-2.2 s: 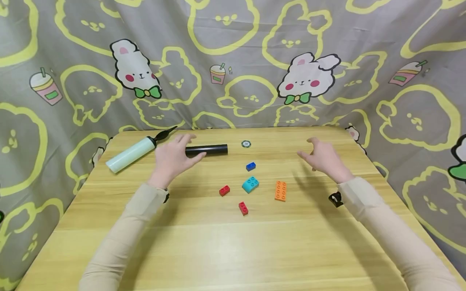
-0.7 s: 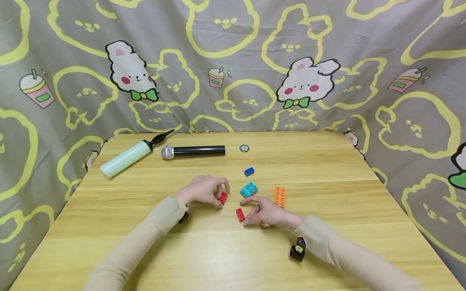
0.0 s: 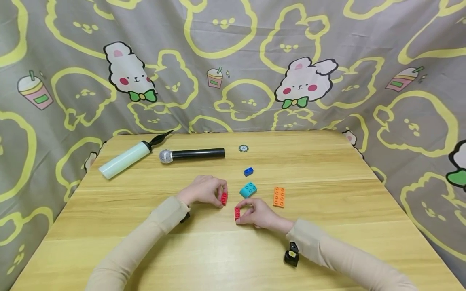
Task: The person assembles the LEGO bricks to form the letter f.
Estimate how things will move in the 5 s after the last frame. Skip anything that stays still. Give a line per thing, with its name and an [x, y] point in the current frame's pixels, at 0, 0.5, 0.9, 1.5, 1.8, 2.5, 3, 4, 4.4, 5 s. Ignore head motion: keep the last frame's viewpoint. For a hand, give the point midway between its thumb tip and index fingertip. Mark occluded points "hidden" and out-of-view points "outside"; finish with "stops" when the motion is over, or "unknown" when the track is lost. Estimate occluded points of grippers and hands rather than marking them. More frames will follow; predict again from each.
small red brick: [224, 198] [236, 210] [242, 217] [245, 220] stops
small red brick: [237, 213] [243, 219] [245, 225] stops
left hand: [224, 203] [235, 214] [241, 221] [245, 227] stops
right hand: [236, 217] [242, 224] [243, 228] [243, 229] [243, 228] [243, 228] [244, 228] [252, 221] [265, 197] [287, 193]

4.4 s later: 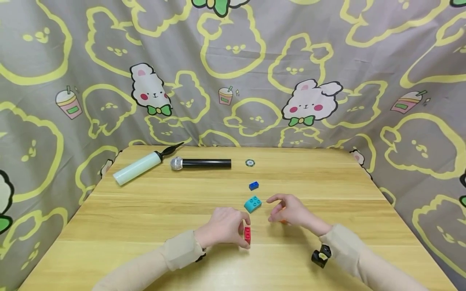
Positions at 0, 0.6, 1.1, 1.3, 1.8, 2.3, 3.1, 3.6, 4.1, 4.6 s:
flat orange brick: [284, 222] [284, 222] [284, 222] [281, 211] [275, 219] [273, 220] [259, 229] [254, 230] stops
right hand: [269, 211] [292, 209] [286, 209] [282, 211] [280, 221] [280, 223] [266, 236] [262, 238] stops

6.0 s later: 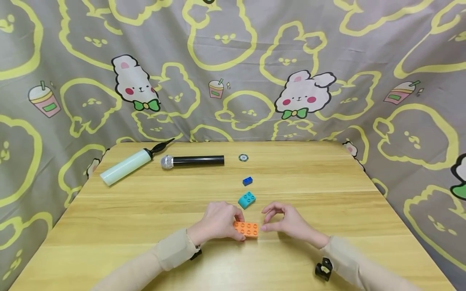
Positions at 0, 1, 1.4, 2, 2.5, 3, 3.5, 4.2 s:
small blue brick: [248, 181] [247, 181] [247, 181] [251, 183] [256, 184] [245, 223] [244, 226] [243, 227]
right hand: [263, 222] [247, 182] [246, 180] [251, 183] [256, 185] [246, 224] [245, 229] [244, 230]

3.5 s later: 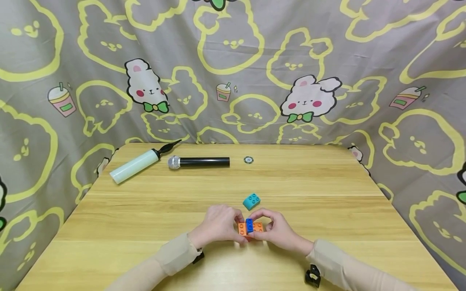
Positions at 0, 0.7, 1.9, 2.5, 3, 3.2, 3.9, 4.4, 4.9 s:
curved teal brick: [251, 201] [251, 201] [251, 201] [251, 201] [251, 201] [250, 199] [245, 195] [248, 198] [257, 189]
right hand: [250, 229] [249, 230] [249, 232] [253, 220] [257, 209] [254, 207] [242, 197] [248, 202] [257, 192]

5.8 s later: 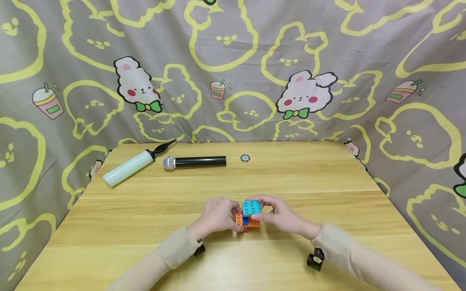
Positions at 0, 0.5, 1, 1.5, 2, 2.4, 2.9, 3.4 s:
small red brick: hidden hidden hidden hidden hidden hidden [249, 211] [251, 187]
small red brick: [245, 230] [245, 230] [245, 230] [245, 230] [246, 230] [245, 230] [249, 215] [251, 193]
flat orange brick: [248, 223] [239, 219] [239, 219] [239, 219] [240, 220] [247, 224] [253, 205] [255, 181]
small blue brick: [245, 220] [245, 223] [246, 223] hidden hidden hidden [250, 203] [252, 177]
curved teal brick: [251, 208] [250, 213] [251, 214] [251, 214] [251, 214] [251, 215] [257, 195] [257, 170]
left hand: [242, 225] [242, 225] [242, 225] [242, 225] [241, 224] [242, 225] [248, 203] [249, 182]
right hand: [250, 209] [249, 216] [249, 217] [249, 217] [252, 218] [256, 226] [261, 207] [262, 181]

